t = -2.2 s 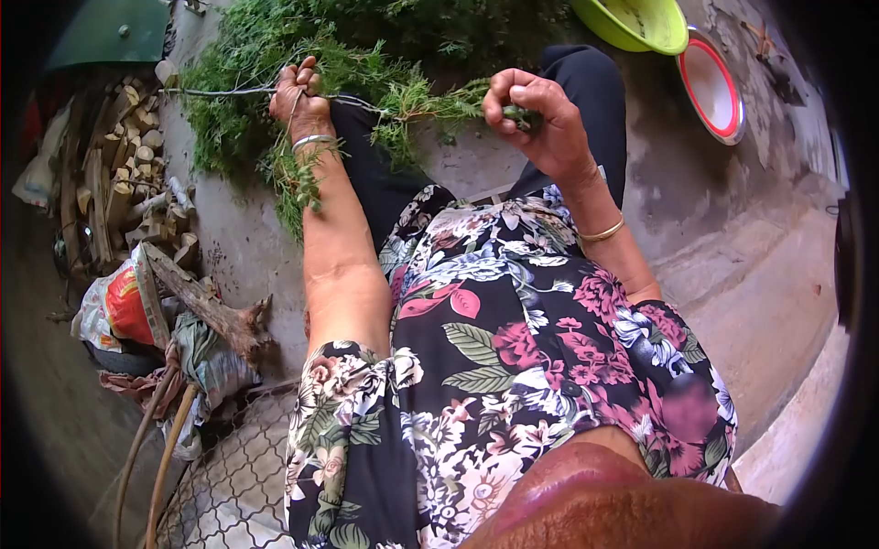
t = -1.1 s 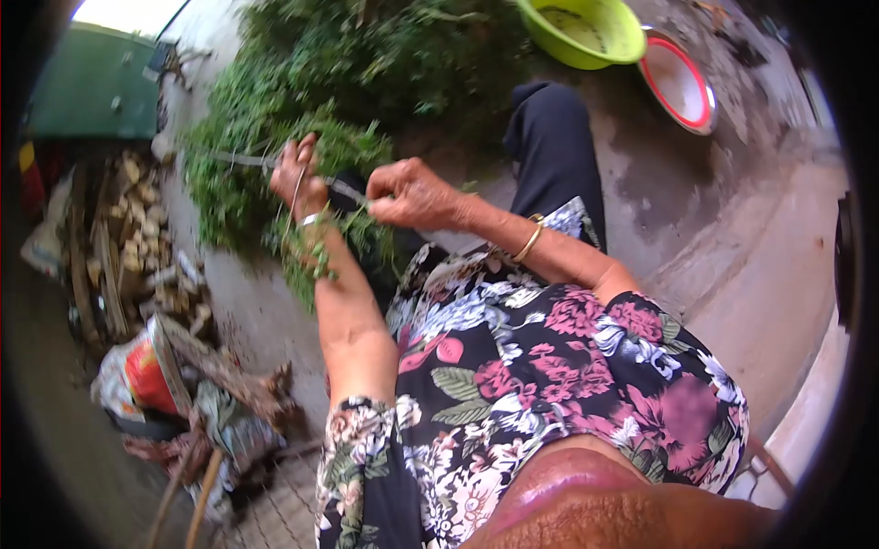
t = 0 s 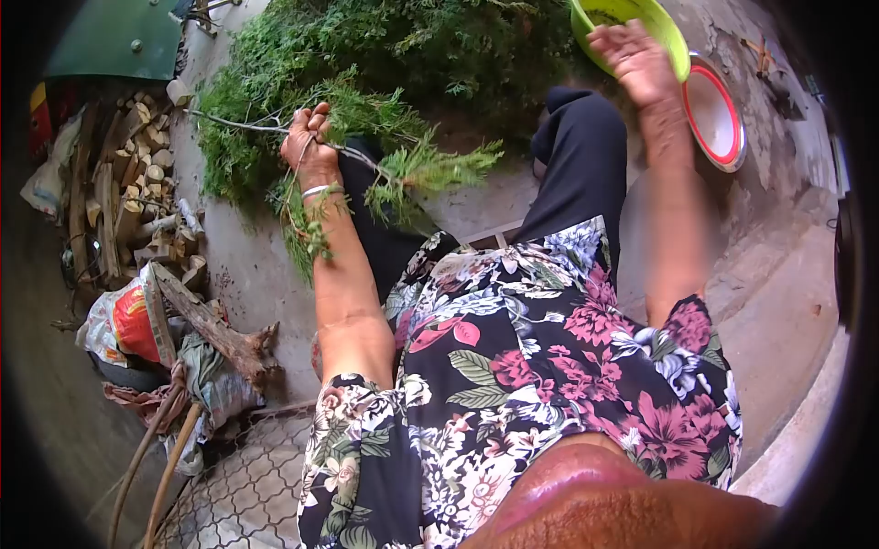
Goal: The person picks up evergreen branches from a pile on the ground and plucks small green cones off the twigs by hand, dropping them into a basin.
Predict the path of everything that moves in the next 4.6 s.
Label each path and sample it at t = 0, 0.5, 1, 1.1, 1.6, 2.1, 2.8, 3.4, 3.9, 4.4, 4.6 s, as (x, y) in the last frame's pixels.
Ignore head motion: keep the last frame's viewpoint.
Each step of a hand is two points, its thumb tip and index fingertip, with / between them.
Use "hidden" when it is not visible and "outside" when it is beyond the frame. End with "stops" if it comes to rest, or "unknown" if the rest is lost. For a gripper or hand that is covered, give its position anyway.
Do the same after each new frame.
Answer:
long forked evergreen branch: (336, 147) (336, 124) (338, 121) (343, 123) (350, 133) (354, 138) (354, 141) (352, 141) (350, 139) stops
handful of green cones: hidden hidden hidden hidden (375, 198) (389, 223) (404, 235) (390, 209) (391, 212) (421, 224) (429, 220)
left hand: (293, 108)/(306, 110) (296, 84)/(309, 91) (296, 76)/(301, 87) (304, 74)/(308, 84) (313, 82)/(318, 92) (314, 98)/(318, 105) (313, 100)/(318, 103) (315, 100)/(317, 105) (316, 98)/(321, 102) (304, 106)/(309, 107) (309, 108)/(309, 111)
right hand: (629, 23)/(616, 28) (418, 168)/(417, 147) (373, 157)/(364, 166) (372, 158)/(362, 173) (369, 167)/(356, 186) (359, 204)/(359, 214) (387, 208)/(398, 237) (384, 175)/(367, 196) (380, 189)/(369, 196) (402, 211)/(402, 210) (411, 197)/(411, 191)

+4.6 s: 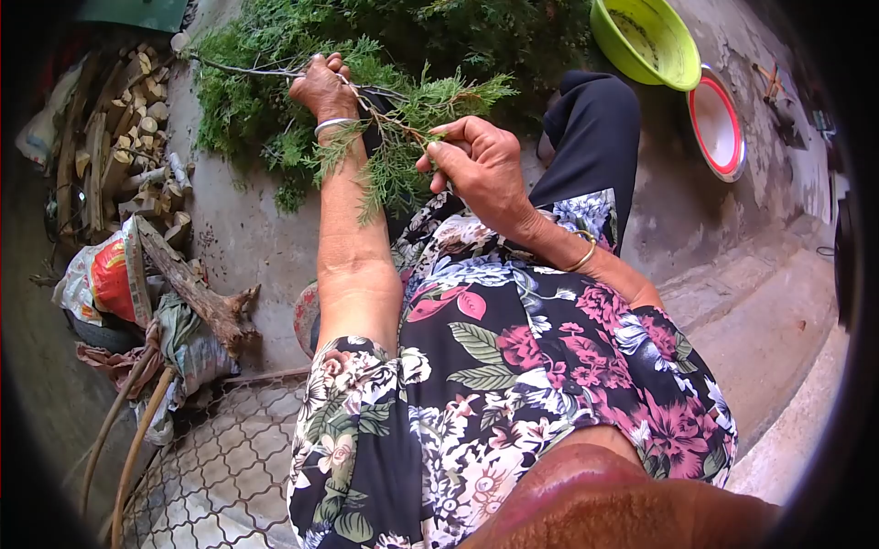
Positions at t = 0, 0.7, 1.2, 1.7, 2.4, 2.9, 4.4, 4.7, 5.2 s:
long forked evergreen branch: (357, 89) (354, 88) (357, 91) (361, 88) (351, 83) (359, 84) (361, 86) (348, 97) (293, 127)
handful of green cones: (444, 175) (475, 161) hidden hidden (457, 183) hidden hidden hidden hidden
left hand: (323, 57)/(322, 59) (311, 56)/(327, 57) (326, 53)/(329, 60) (326, 48)/(324, 54) (308, 53)/(322, 52) (324, 50)/(331, 52) (317, 50)/(325, 54) (293, 62)/(307, 60) (247, 91)/(263, 76)
right hand: (432, 146)/(430, 142) (471, 139)/(453, 146) (379, 159)/(374, 157) (381, 173)/(381, 167) (437, 156)/(434, 178) (364, 143)/(361, 146) (703, 6)/outside (628, 40)/(610, 46) (524, 104)/(515, 113)

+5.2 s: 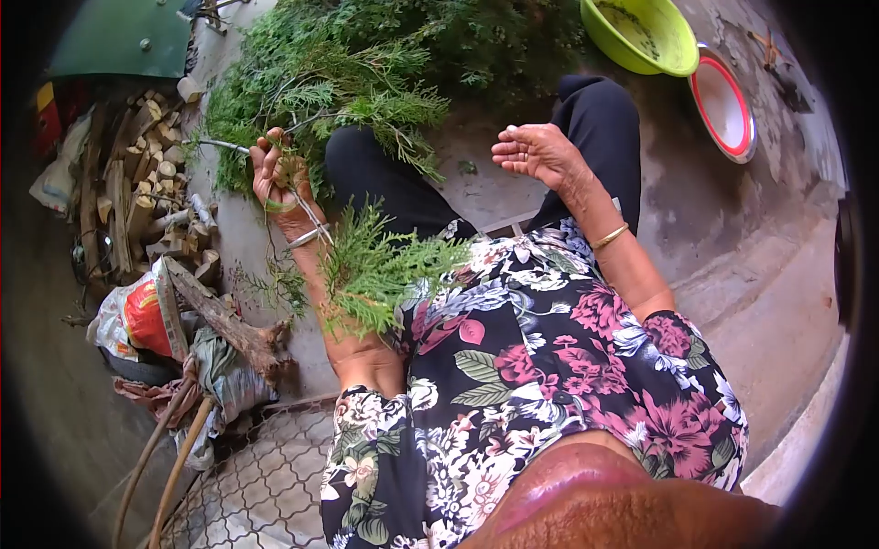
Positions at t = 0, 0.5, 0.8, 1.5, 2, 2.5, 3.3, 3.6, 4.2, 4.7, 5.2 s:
long forked evergreen branch: (295, 185) (235, 206) (240, 151) (510, 59) (728, 188) (733, 177) stops
left hand: (250, 152)/(263, 137) (186, 155)/(205, 141) (263, 94)/(261, 92) (376, 61)/(379, 18) (338, 121)/(331, 120) (385, 67)/(373, 66) outside outside outside (266, 4)/outside (333, 14)/(311, 3)
right hand: (510, 129)/(504, 138) (509, 144)/(502, 151) (489, 137)/(491, 117) (577, 130)/(569, 130) (696, 204)/(693, 206) (569, 9)/(569, 3) (518, 34)/(525, 27) (493, 18)/(505, 21) outside outside outside

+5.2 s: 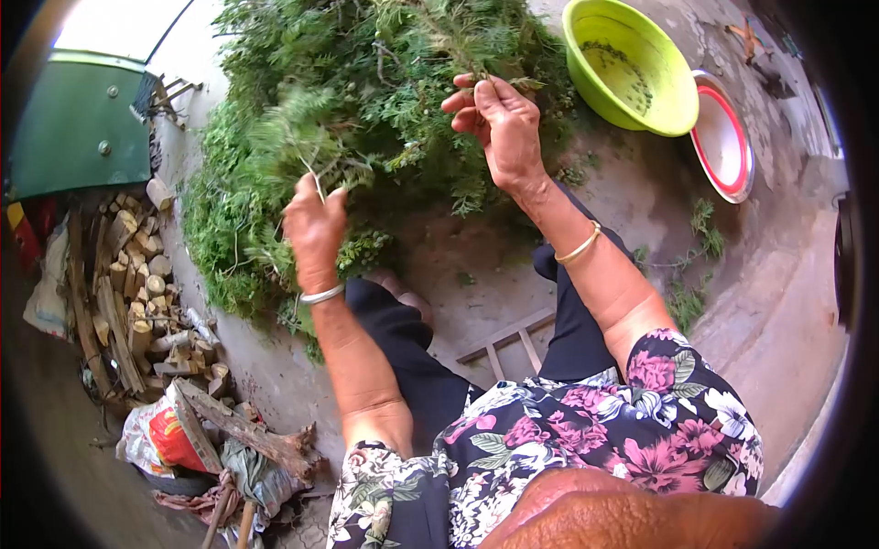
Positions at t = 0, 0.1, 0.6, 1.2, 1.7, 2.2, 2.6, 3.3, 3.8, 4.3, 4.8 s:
bushy evergreen branch with cones: (446, 41) (399, 66) (311, 158) (342, 152) (379, 146) (383, 156) (415, 161) (426, 160) (447, 164) (384, 161) (385, 163)
handful of green cones: hidden hidden hidden hidden (465, 120) hidden hidden hidden (504, 126) (503, 137) (474, 167)
left hand: (332, 184)/(307, 168) (341, 162)/(328, 151) (305, 159)/(307, 160) (314, 162)/(332, 181) (326, 160)/(350, 182) (362, 171)/(365, 173) (406, 183)/(406, 184) (399, 182)/(398, 189) (418, 192)/(417, 194) (344, 177)/(351, 192) (347, 178)/(356, 195)
right hand: (481, 83)/(458, 85) (455, 105)/(434, 107) (406, 236)/(384, 208) (455, 105)/(435, 120) (475, 93)/(457, 110) (457, 126)/(452, 110) (487, 108)/(480, 92) (489, 112)/(489, 103) (510, 97)/(507, 99) (501, 115)/(494, 123) (453, 133)/(448, 142)

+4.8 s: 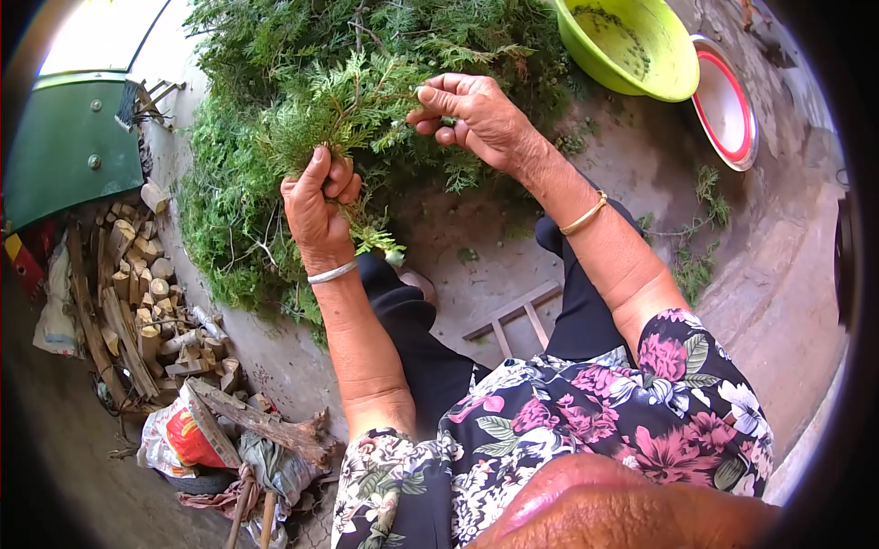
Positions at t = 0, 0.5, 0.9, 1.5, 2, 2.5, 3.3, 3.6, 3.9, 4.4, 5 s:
bushy evergreen branch with cones: (339, 124) (357, 130) (355, 133) (342, 138) (355, 152) (366, 160) (375, 155) (386, 154) (383, 157) (346, 157) (354, 157)
handful of green cones: (450, 121) (473, 102) (478, 100) (460, 113) (517, 68) (508, 81) (493, 103) (496, 99) (499, 94) (504, 87) (470, 126)
left hand: (318, 148)/(329, 164) (344, 153)/(349, 158) (344, 154)/(345, 158) (322, 159)/(328, 173) (322, 175)/(323, 181) (327, 182)/(331, 179) (365, 177)/(366, 180) (374, 179)/(377, 181) (371, 184)/(375, 185) (306, 181)/(322, 187) (318, 174)/(334, 183)
right hand: (423, 87)/(421, 99) (455, 67)/(457, 78) (464, 62)/(454, 71) (437, 84)/(438, 92) (509, 51)/(508, 55) (438, 89)/(418, 116) (469, 60)/(469, 80) (471, 65)/(476, 80) (464, 75)/(470, 81) (492, 65)/(489, 71) (443, 89)/(434, 105)

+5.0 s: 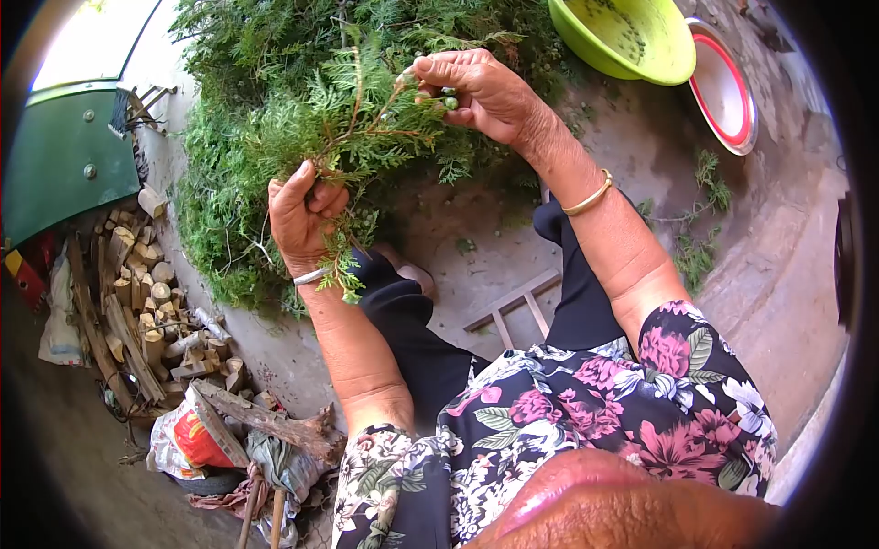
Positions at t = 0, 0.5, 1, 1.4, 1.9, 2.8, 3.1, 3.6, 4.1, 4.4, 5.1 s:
bushy evergreen branch with cones: (334, 141) (349, 133) (307, 149) (312, 143) (338, 120) (355, 114) (336, 107) (345, 110) (393, 79) (517, 39) hidden
handful of green cones: (449, 100) (443, 106) (437, 111) (411, 146) hidden hidden hidden hidden hidden hidden hidden
left hand: (298, 162)/(315, 170) (345, 158)/(342, 164) (282, 147)/(292, 151) (296, 144)/(301, 147) (398, 146)/(378, 117) (372, 143)/(357, 117) (370, 142)/(348, 107) (354, 152)/(349, 105) (451, 163)/(376, 97) (375, 162)/(364, 143) (294, 192)/(293, 190)
right hand: (417, 64)/(411, 82) (439, 55)/(442, 65) (412, 76)/(419, 99) (378, 132)/(379, 137) (389, 116)/(393, 121) outside (542, 1)/(515, 14) (408, 92)/(400, 84) (409, 134)/(406, 120) (550, 73)/(545, 68) (589, 135)/(597, 111)

